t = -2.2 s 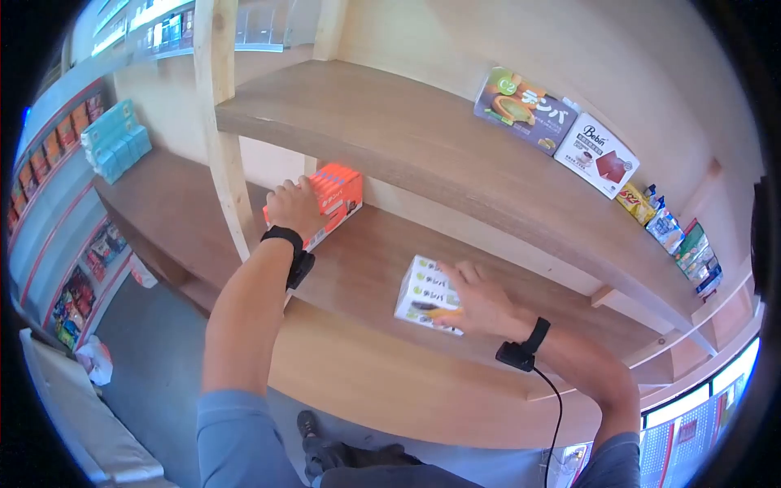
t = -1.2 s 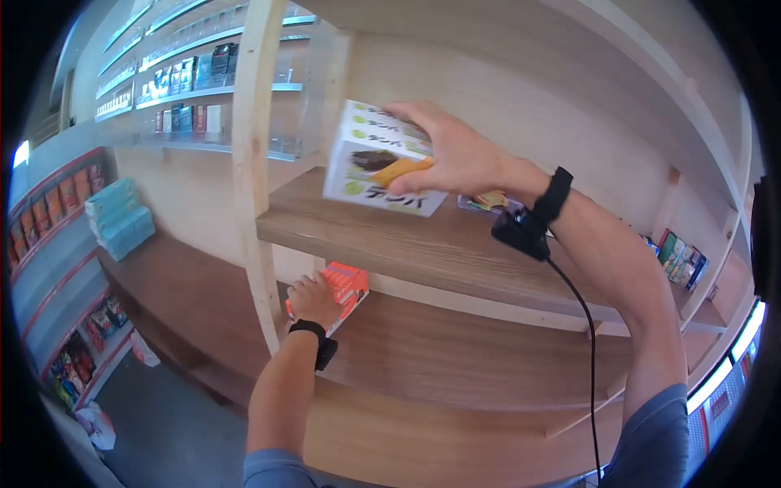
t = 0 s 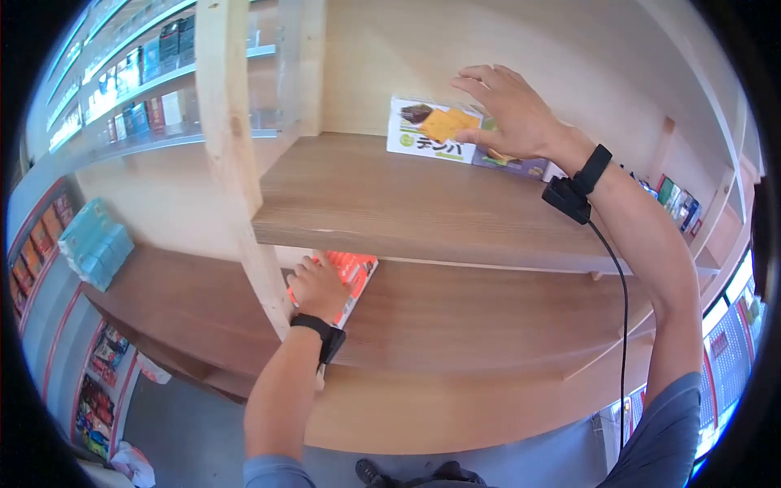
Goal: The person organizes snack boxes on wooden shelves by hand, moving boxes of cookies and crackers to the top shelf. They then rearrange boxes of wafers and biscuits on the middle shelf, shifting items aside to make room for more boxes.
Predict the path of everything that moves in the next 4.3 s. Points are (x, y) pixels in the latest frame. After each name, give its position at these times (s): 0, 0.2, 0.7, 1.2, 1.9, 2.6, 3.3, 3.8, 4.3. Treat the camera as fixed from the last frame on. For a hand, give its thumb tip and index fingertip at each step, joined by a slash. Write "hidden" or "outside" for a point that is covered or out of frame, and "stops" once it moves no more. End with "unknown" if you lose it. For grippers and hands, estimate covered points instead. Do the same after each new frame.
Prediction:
orange-red snack box: (338, 281) (334, 282) (308, 294) (334, 353) (215, 104) (233, 141) (248, 142) (228, 118) (228, 118)
left hand: (349, 282)/(316, 260) (353, 285)/(319, 258) (360, 297)/(344, 264) (400, 372)/(385, 312) (425, 118)/(364, 60) (367, 121)/(346, 88) (376, 96)/(340, 83) (476, 140)/(468, 122) (500, 172)/(491, 158)
right hand: (463, 137)/(460, 85) (490, 149)/(483, 103) (550, 119)/(550, 93) (554, 117)/(550, 97) (554, 127)/(549, 104) (547, 147)/(539, 127) (525, 152)/(523, 136) (537, 151)/(538, 141) (537, 144)/(531, 139)

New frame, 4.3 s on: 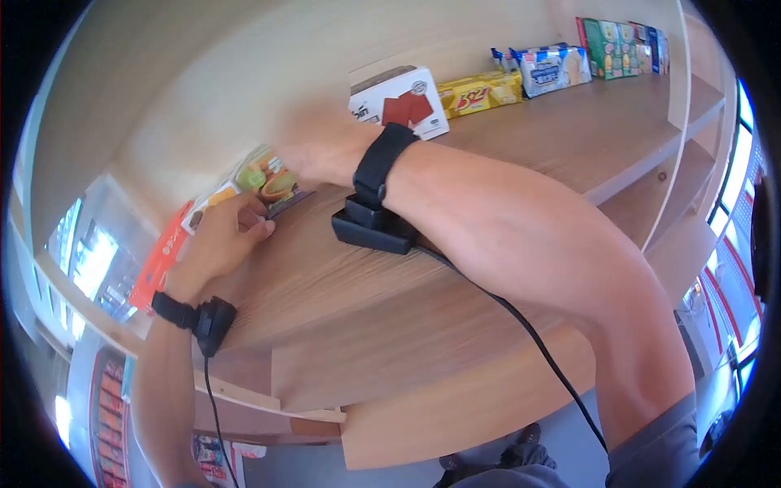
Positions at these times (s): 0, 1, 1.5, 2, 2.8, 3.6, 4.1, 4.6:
left hand: (269, 226)/(261, 214) (293, 252)/(286, 225) (293, 335)/(270, 270) unknown
right hand: (291, 158)/(293, 152) (327, 146)/(320, 136) (321, 185)/(324, 162) unknown

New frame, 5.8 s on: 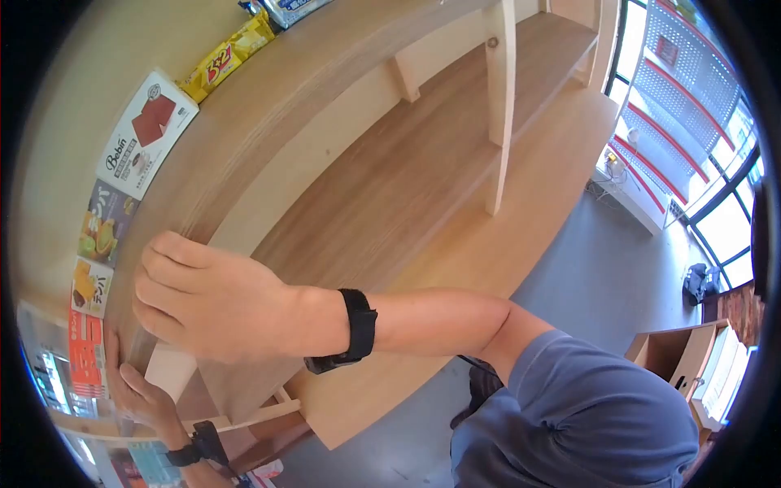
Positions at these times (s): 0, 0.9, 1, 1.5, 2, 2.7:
left hand: (117, 364)/(107, 334) (118, 362)/(110, 337) (118, 363)/(110, 337) (116, 365)/(109, 336) (117, 361)/(112, 337) (119, 363)/(122, 357)
right hand: (174, 327)/(151, 301) (528, 99)/(522, 101) (519, 93)/(512, 96) (525, 113)/(517, 119) (565, 288)/(569, 283) (513, 275)/(517, 257)

